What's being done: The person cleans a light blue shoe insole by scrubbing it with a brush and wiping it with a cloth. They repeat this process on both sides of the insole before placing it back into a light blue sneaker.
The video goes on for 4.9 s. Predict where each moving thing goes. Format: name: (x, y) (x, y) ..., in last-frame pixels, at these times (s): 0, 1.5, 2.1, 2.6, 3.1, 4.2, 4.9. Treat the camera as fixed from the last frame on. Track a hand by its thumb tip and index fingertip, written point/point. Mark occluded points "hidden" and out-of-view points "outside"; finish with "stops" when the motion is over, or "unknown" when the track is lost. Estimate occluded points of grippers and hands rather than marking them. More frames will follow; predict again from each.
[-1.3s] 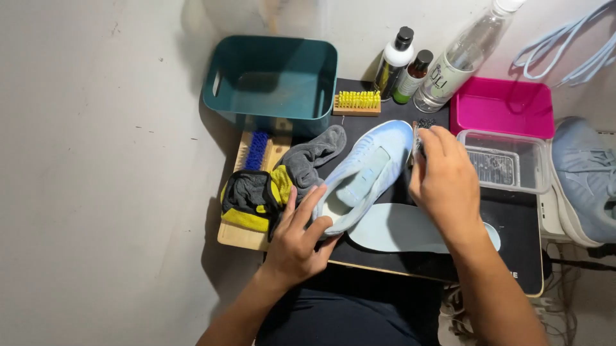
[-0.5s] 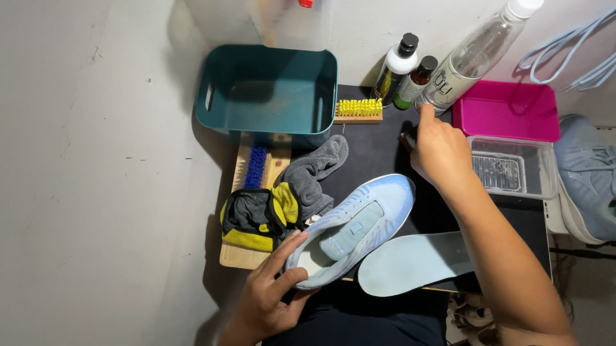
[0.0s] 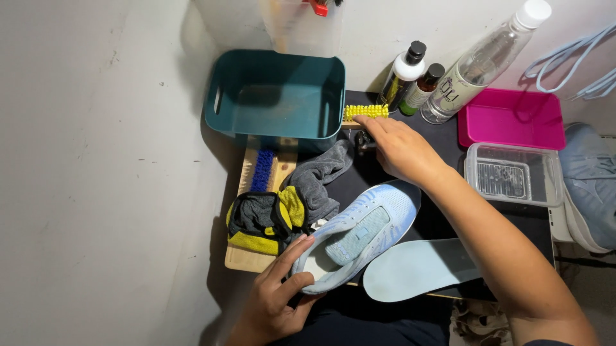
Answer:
light blue sneaker without laces: (356, 235) (378, 240) (410, 220) outside outside outside outside
light blue insole: (431, 266) (431, 266) (431, 266) (431, 266) (453, 266) (399, 245) (380, 245)
left hand: (323, 289)/(311, 284) (351, 275)/(340, 272) (339, 295)/(327, 276) (429, 316)/(418, 280) (438, 304)/(436, 271) (386, 282)/(373, 258) (362, 277)/(346, 246)
right hand: (386, 146)/(357, 118) (376, 192)/(379, 147) (353, 292)/(377, 272) outside outside outside (373, 145)/(383, 124)

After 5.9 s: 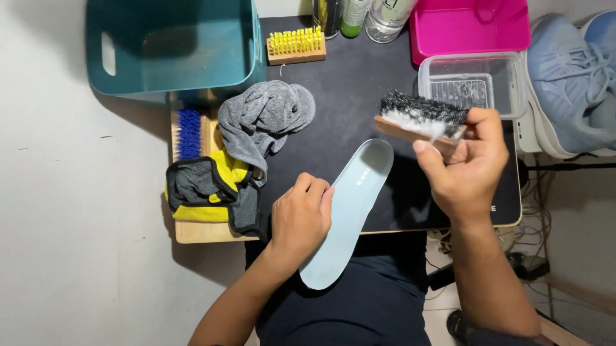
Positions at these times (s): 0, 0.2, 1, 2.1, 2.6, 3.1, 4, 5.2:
light blue insole: (348, 211) (345, 205) (333, 221) (344, 200) (347, 202) (346, 206) (353, 202) (335, 194)
wooden brush with black bristles: (422, 120) (410, 116) (323, 139) (335, 136) (327, 137) (324, 142) (322, 115) (377, 150)
left hand: (331, 193)/(323, 196) (320, 198)/(315, 205) (319, 188)/(311, 163) (304, 166)/(294, 159) (306, 165)/(291, 161) (305, 165)/(290, 163) (308, 165)/(290, 163) (314, 174)/(311, 182)
right hand: (421, 141)/(458, 121) (413, 138)/(440, 110) (325, 144)/(328, 115) (335, 144)/(322, 119) (323, 145)/(310, 124) (322, 147)/(309, 130) (323, 121)/(308, 103) (386, 150)/(378, 130)

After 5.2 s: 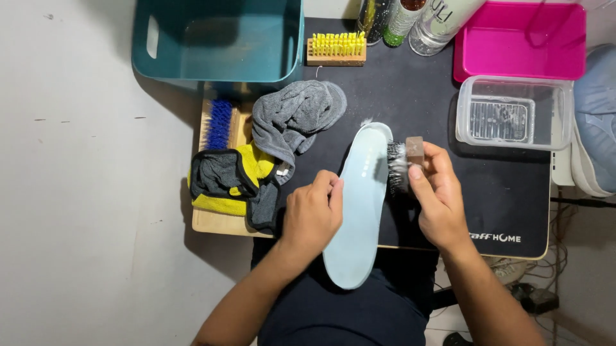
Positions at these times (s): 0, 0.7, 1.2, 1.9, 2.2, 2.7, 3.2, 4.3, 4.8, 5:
light blue insole: (360, 205) (349, 230) (345, 226) (340, 218) (337, 227) (343, 217) (346, 217) (347, 219) (348, 218) (343, 221)
wooden brush with black bristles: (407, 165) (403, 149) (397, 137) (394, 127) (365, 167) (398, 122) (398, 125) (393, 122) (400, 119) (368, 161)
left hand: (339, 182)/(334, 189) (344, 199)/(346, 193) (335, 194)/(336, 193) (330, 192)/(330, 194) (331, 194)/(329, 182) (331, 194)/(325, 188) (332, 195)/(324, 196) (333, 195)/(322, 207) stops
right hand: (417, 167)/(412, 146) (369, 169)/(387, 151) (363, 160)/(376, 145) (359, 149)/(376, 135) (349, 202)/(353, 180) (367, 146)/(380, 131) (364, 155)/(382, 139) (364, 148)/(376, 131) (368, 141)/(383, 128) (350, 204)/(356, 187)

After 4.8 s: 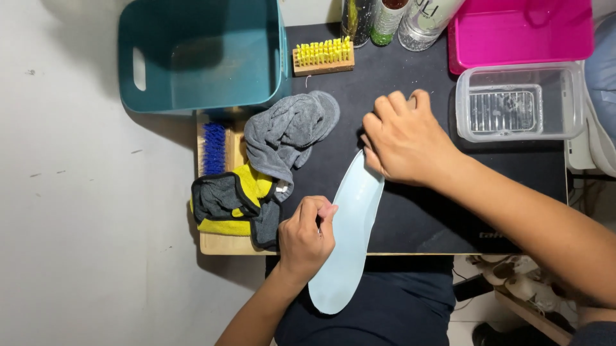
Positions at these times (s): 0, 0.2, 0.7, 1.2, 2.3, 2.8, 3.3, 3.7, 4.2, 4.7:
light blue insole: (350, 231) (346, 234) (348, 235) (351, 229) (354, 229) (356, 233) (355, 233) (360, 232) (363, 233) (362, 218)
wooden brush with black bristles: (397, 120) (366, 169) (370, 171) (376, 149) (392, 102) (392, 101) (406, 87) stops
gray cloth: (289, 132) (289, 132) (289, 132) (289, 132) (289, 132) (289, 132) (294, 121) (329, 160) (329, 172) (326, 137)
left hand: (334, 205)/(325, 220) (334, 206)/(324, 220) (334, 205)/(325, 221) (335, 202)/(326, 222) (334, 204)/(324, 226) (336, 208)/(325, 229) (325, 152)/(312, 125) (357, 181)/(366, 162) (382, 173)/(386, 159) (348, 133)/(345, 117)
right hand: (365, 146)/(380, 131) (352, 215)/(357, 196) (357, 211)/(358, 192) (355, 190)/(356, 172) (356, 127)/(374, 117) (356, 132)/(368, 118) (367, 171)/(381, 142) (356, 212)/(394, 155) (375, 204)/(401, 152) (352, 209)/(387, 152)

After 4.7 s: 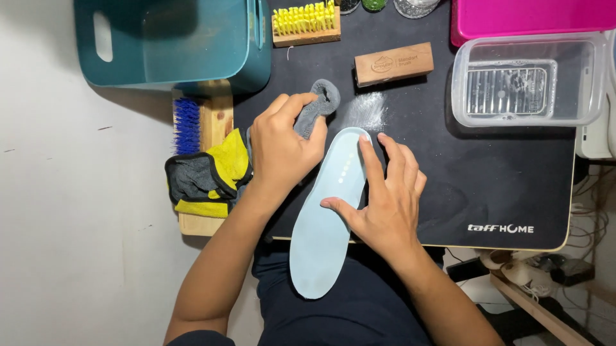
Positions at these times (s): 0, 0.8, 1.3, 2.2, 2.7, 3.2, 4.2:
light blue insole: (330, 211) (326, 217) (326, 229) (320, 221) (321, 220) (301, 220) (315, 189)
wooden brush with black bristles: (394, 64) (394, 64) (394, 64) (394, 64) (384, 67) (369, 123) (373, 154)
gray cloth: (303, 120) (305, 146) (302, 164) (295, 119) (275, 136) stops
left hand: (319, 118)/(316, 100) (343, 137)/(345, 114) (339, 172)/(346, 159) (292, 124)/(294, 92) (336, 265)/(301, 219) (297, 271)/(260, 241) (282, 222)/(287, 213)
right hand: (323, 201)/(362, 141) (326, 204)/(368, 140) (335, 194)/(370, 143) (317, 203)/(370, 146) (369, 103)/(373, 50) (371, 153)/(345, 127) (323, 180)/(336, 165)

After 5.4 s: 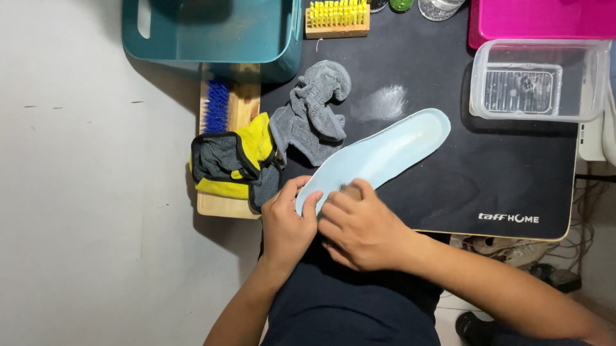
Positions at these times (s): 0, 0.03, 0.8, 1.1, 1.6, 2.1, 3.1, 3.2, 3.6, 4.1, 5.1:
light blue insole: (372, 161) (371, 161) (368, 165) (370, 156) (359, 171) (353, 188) (335, 191) (336, 190) (333, 189) (335, 187) (328, 182)
wooden brush with black bristles: (348, 197) (350, 195) (359, 151) (345, 172) (411, 127) (444, 105) (397, 160) (357, 195) (352, 197) (450, 153) (503, 167)
gray cloth: (311, 113) (311, 113) (311, 113) (311, 113) (311, 113) (311, 113) (311, 113) (311, 113) (311, 113) (311, 113) (353, 198)
left hand: (319, 189)/(311, 179) (319, 191)/(311, 180) (317, 205)/(314, 190) (308, 208)/(311, 192) (315, 210)/(313, 204) (303, 228)/(302, 221) (288, 233)/(285, 228) (288, 234)/(286, 230) (288, 233)/(286, 231) (287, 216)/(274, 201) (342, 246)/(342, 220)
right hand: (323, 243)/(331, 229) (331, 231)/(341, 217) (327, 180)/(343, 170) (306, 214)/(323, 200) (368, 148)/(385, 146) (392, 125)/(411, 123) (345, 191)/(362, 181) (319, 234)/(333, 226) (314, 237)/(329, 230) (403, 161)/(418, 153) (351, 260)/(366, 188)

